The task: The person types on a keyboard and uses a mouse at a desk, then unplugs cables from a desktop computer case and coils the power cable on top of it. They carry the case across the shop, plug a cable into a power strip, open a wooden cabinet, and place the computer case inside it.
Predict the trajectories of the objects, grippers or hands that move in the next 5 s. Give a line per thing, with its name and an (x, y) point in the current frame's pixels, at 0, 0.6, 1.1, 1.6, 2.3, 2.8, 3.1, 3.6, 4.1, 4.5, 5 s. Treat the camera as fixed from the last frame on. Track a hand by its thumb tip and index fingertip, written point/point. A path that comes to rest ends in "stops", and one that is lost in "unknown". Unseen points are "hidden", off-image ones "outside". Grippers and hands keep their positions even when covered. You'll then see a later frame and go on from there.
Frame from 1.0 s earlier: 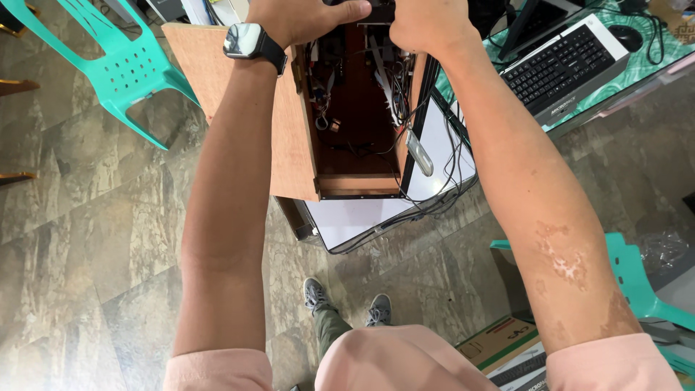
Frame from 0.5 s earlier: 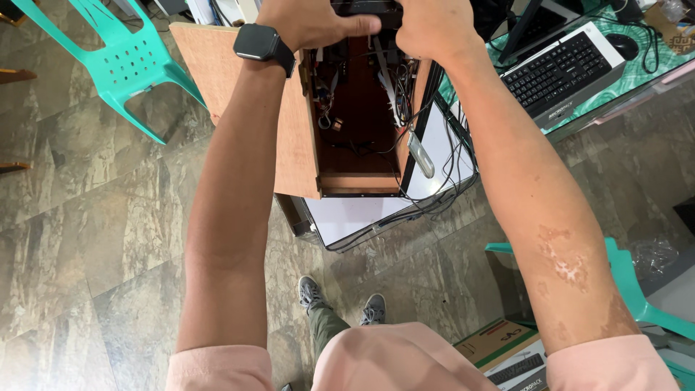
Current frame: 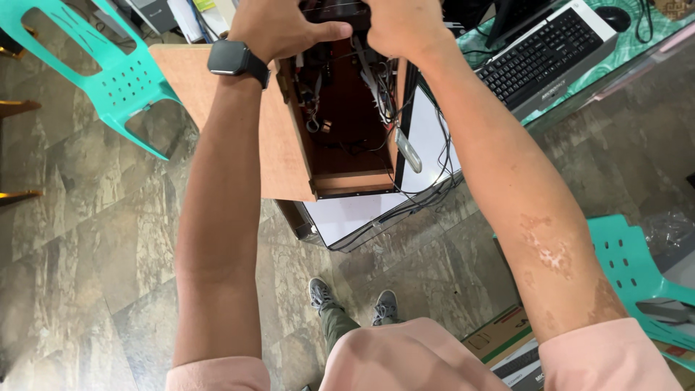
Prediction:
wooden cabinet with black marbled top: (345, 96) (344, 95) (347, 96) (343, 90) (335, 87) (335, 89) (335, 83) stops
right hand: (380, 23)/(365, 2) (379, 24)/(360, 1) (380, 38)/(359, 2) (379, 82)/(353, 41) (372, 97)/(348, 52) (369, 103)/(348, 51) (369, 101)/(345, 51) (368, 101)/(344, 52) (346, 75)/(353, 41) (346, 67)/(357, 50) (343, 67)/(346, 32)

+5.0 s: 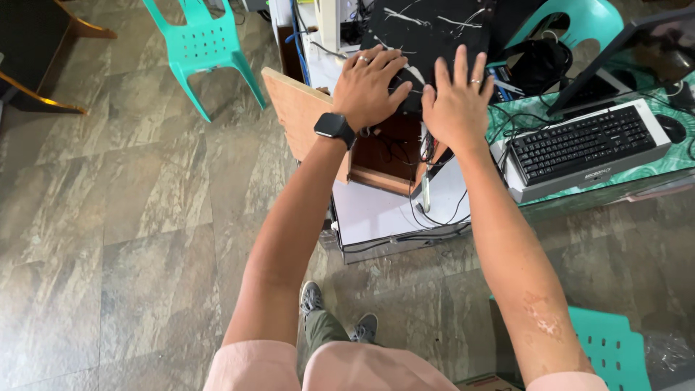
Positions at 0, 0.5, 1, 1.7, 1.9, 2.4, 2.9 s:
wooden cabinet with black marbled top: (405, 100) (403, 100) (366, 138) stops
left hand: (408, 83)/(402, 56) (406, 85)/(402, 58) (404, 86)/(399, 73) (344, 123)/(327, 91) (345, 131)/(324, 94) (350, 155)/(332, 116) (381, 191)/(384, 170)
right hand: (428, 88)/(442, 59) (427, 89)/(438, 63) (429, 99)/(429, 83) (380, 149)/(372, 141) (375, 154)/(369, 150) (365, 157)/(363, 154) (382, 139)/(384, 124)

